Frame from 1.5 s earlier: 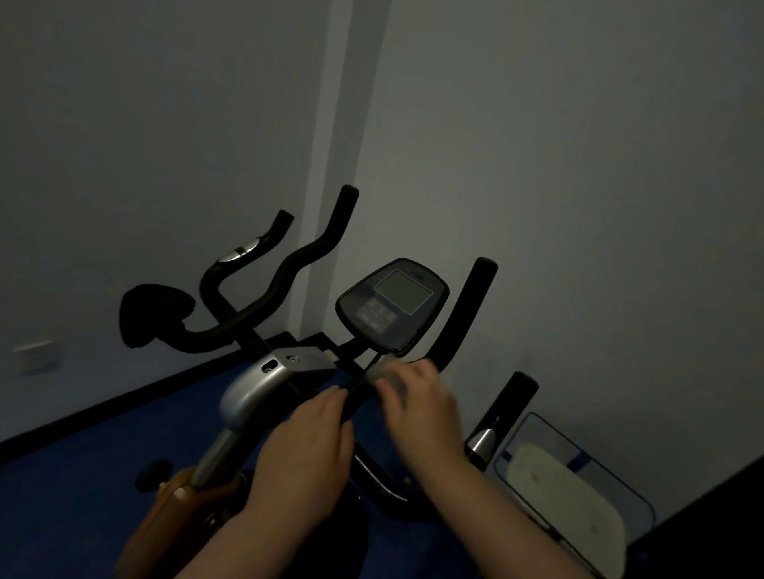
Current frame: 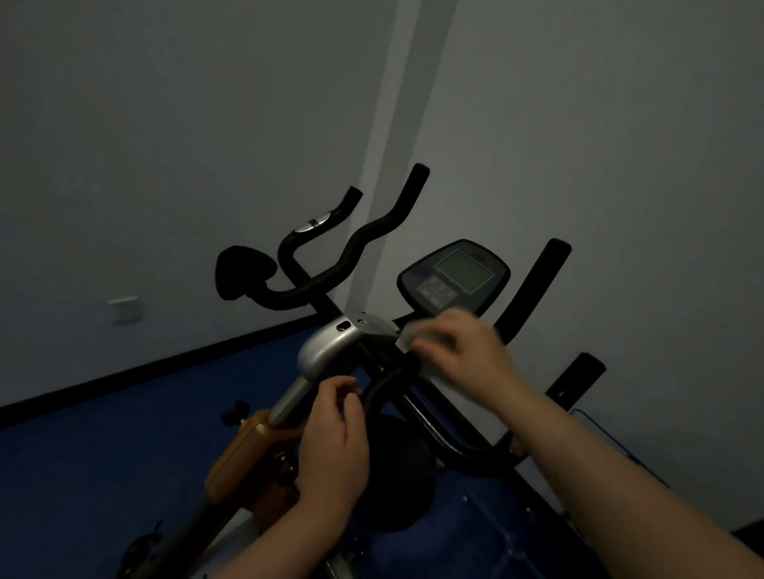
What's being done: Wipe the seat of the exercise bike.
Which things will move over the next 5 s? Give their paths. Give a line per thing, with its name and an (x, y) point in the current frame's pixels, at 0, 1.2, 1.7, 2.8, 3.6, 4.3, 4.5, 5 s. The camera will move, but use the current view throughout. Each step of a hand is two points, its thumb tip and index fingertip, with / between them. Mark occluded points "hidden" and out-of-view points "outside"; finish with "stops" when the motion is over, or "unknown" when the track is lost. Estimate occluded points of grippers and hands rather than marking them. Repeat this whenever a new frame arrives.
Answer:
small grey cleaning cloth: (414, 344) (414, 398) (441, 440) (431, 336) (383, 386) (355, 354) (365, 356) (368, 355)
left hand: (352, 392)/(363, 383) (370, 403)/(385, 400) (372, 402)/(382, 397) (376, 396)/(381, 375) (356, 397)/(369, 391) (348, 397)/(365, 390) stops
right hand: (416, 334)/(407, 326) (421, 418)/(409, 414) (444, 434)/(429, 433) (420, 340)/(416, 339) (378, 392)/(361, 385) (355, 355)/(344, 346) (376, 363)/(362, 364) (376, 359)/(362, 357)

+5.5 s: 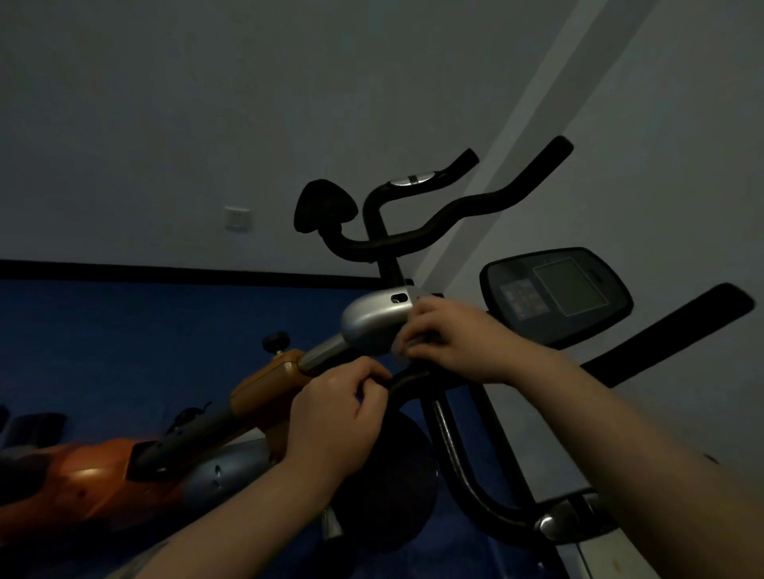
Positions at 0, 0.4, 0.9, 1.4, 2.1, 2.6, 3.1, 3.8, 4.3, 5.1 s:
small grey cleaning cloth: (412, 341) (420, 336) (462, 293) (409, 294) (404, 348) (447, 316) (540, 270) (523, 287) (559, 321) (563, 243)
left hand: (372, 376)/(395, 379) (373, 377)/(395, 379) (372, 376)/(395, 380) (370, 378)/(398, 381) (373, 375)/(387, 365) (381, 307)/(402, 298) (465, 275)/(470, 276) (468, 281)/(462, 290) (470, 282)/(466, 292) (468, 277)/(464, 286)
right hand: (405, 350)/(395, 351) (416, 344)/(406, 341) (452, 282)/(450, 272) (411, 282)/(409, 278) (407, 352)/(391, 353) (439, 315)/(433, 300) (534, 276)/(533, 270) (523, 288)/(526, 279) (555, 300)/(561, 296) (565, 254)/(570, 239)

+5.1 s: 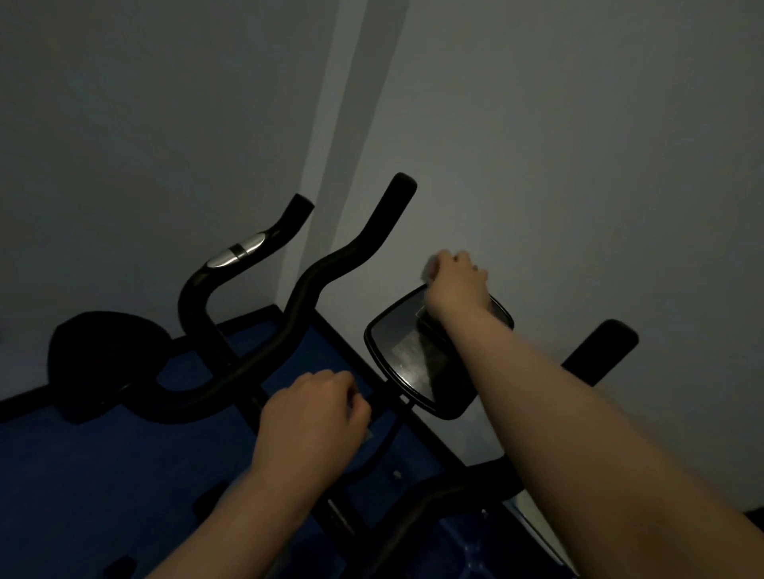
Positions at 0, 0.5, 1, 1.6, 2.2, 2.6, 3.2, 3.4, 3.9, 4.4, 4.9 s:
small grey cleaning cloth: (432, 275) (462, 295) (418, 366) (360, 357) (424, 282) (443, 368) (412, 366) (452, 333) (431, 399) (454, 485) (386, 525)
left hand: (363, 380)/(360, 385) (363, 384)/(361, 390) (366, 386)/(360, 400) (364, 388)/(355, 405) (361, 387)/(352, 399) (360, 389)/(352, 401) (358, 385)/(351, 396) (356, 387)/(350, 402) (353, 398)/(351, 406) (340, 577)/(368, 574) outside
right hand: (439, 288)/(436, 268) (466, 314)/(475, 284) (433, 387)/(423, 347) (366, 382)/(364, 337) (425, 305)/(432, 276) (453, 368)/(444, 353) (421, 375)/(409, 356) (450, 338)/(462, 308) (449, 408)/(430, 372) (464, 484)/(448, 450) (396, 519)/(371, 486)

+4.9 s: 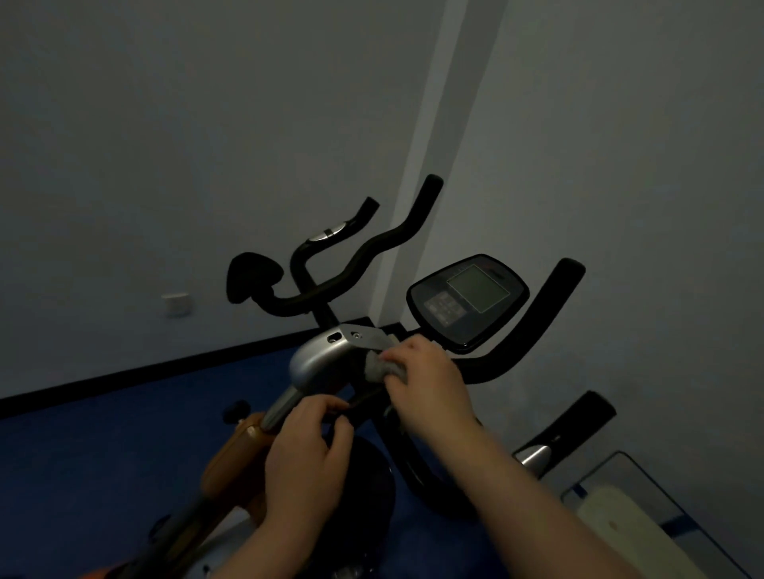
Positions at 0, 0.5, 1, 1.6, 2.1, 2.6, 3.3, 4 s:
small grey cleaning cloth: (382, 369) (349, 356) (354, 376) (396, 429) (407, 451) (398, 450) (525, 446) (585, 430)
left hand: (344, 419)/(352, 410) (344, 417)/(351, 413) (344, 419)/(350, 414) (344, 417)/(349, 415) (342, 416)/(349, 416) (369, 429)/(379, 418) (381, 431)/(390, 439) (380, 433)/(386, 438)
right hand: (387, 364)/(376, 347) (353, 357)/(349, 344) (362, 371)/(351, 364) (392, 434)/(390, 415) (403, 449)/(396, 438) (415, 466)/(401, 443) (532, 474)/(524, 438) (566, 450)/(587, 429)

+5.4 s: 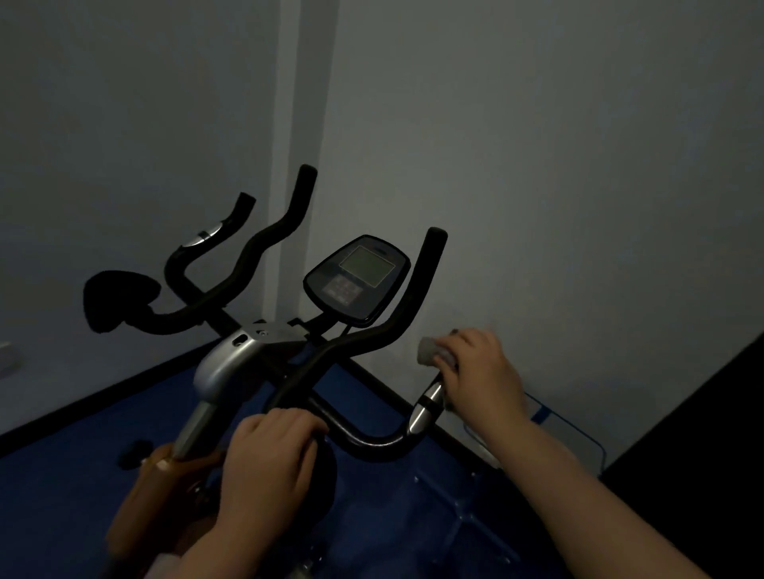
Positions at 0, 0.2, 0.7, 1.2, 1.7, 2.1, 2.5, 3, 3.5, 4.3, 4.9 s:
small grey cleaning cloth: (433, 352) (376, 420) (375, 429) (332, 407) (329, 420) (424, 412) (404, 454) (461, 371) (434, 376) (441, 358) (374, 431)
left hand: (311, 433)/(321, 434) (311, 435)/(321, 435) (308, 438)/(317, 438) (296, 433)/(302, 433) (301, 435)/(306, 431) (302, 432)/(309, 430) (303, 434)/(311, 430) (304, 433)/(311, 430) (302, 434)/(311, 430) (302, 435)/(309, 430) (296, 432)/(305, 428)
right hand: (441, 351)/(440, 342) (376, 413)/(367, 414) (378, 441)/(367, 423) (332, 405)/(324, 395) (341, 427)/(323, 404) (418, 429)/(432, 400) (393, 450)/(406, 437) (450, 372)/(458, 363) (432, 386)/(427, 366) (436, 368)/(428, 350) (385, 453)/(370, 427)

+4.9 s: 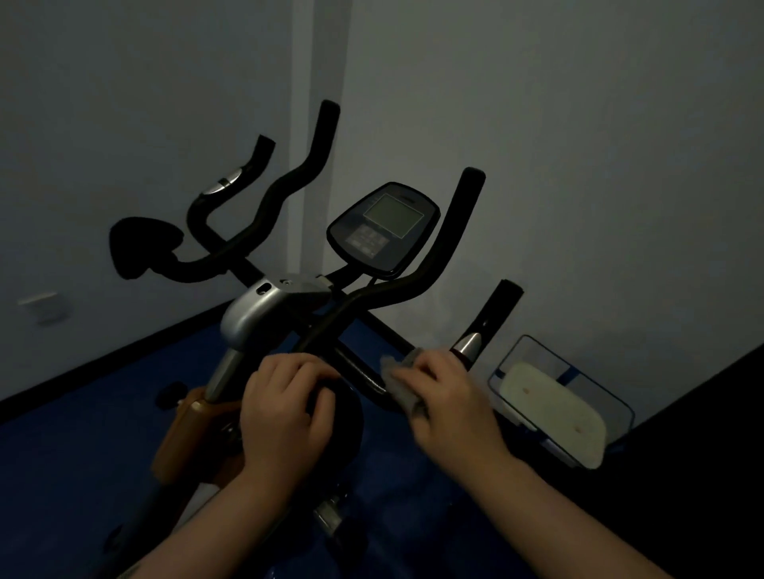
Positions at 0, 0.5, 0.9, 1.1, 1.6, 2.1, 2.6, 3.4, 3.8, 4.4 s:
small grey cleaning cloth: (401, 382) (369, 356) (367, 364) (358, 358) (354, 352) (371, 372) (397, 371) (480, 298) (475, 326) (410, 374)
left hand: (322, 380)/(331, 377) (309, 377)/(317, 376) stops
right hand: (411, 405)/(397, 378) (365, 368)/(355, 355) (369, 373)/(351, 365) (357, 368)/(339, 361) (349, 363)/(340, 341) (368, 392)/(352, 379) (405, 379)/(397, 362) (475, 307)/(473, 292) (457, 338)/(463, 320) (421, 387)/(402, 368)

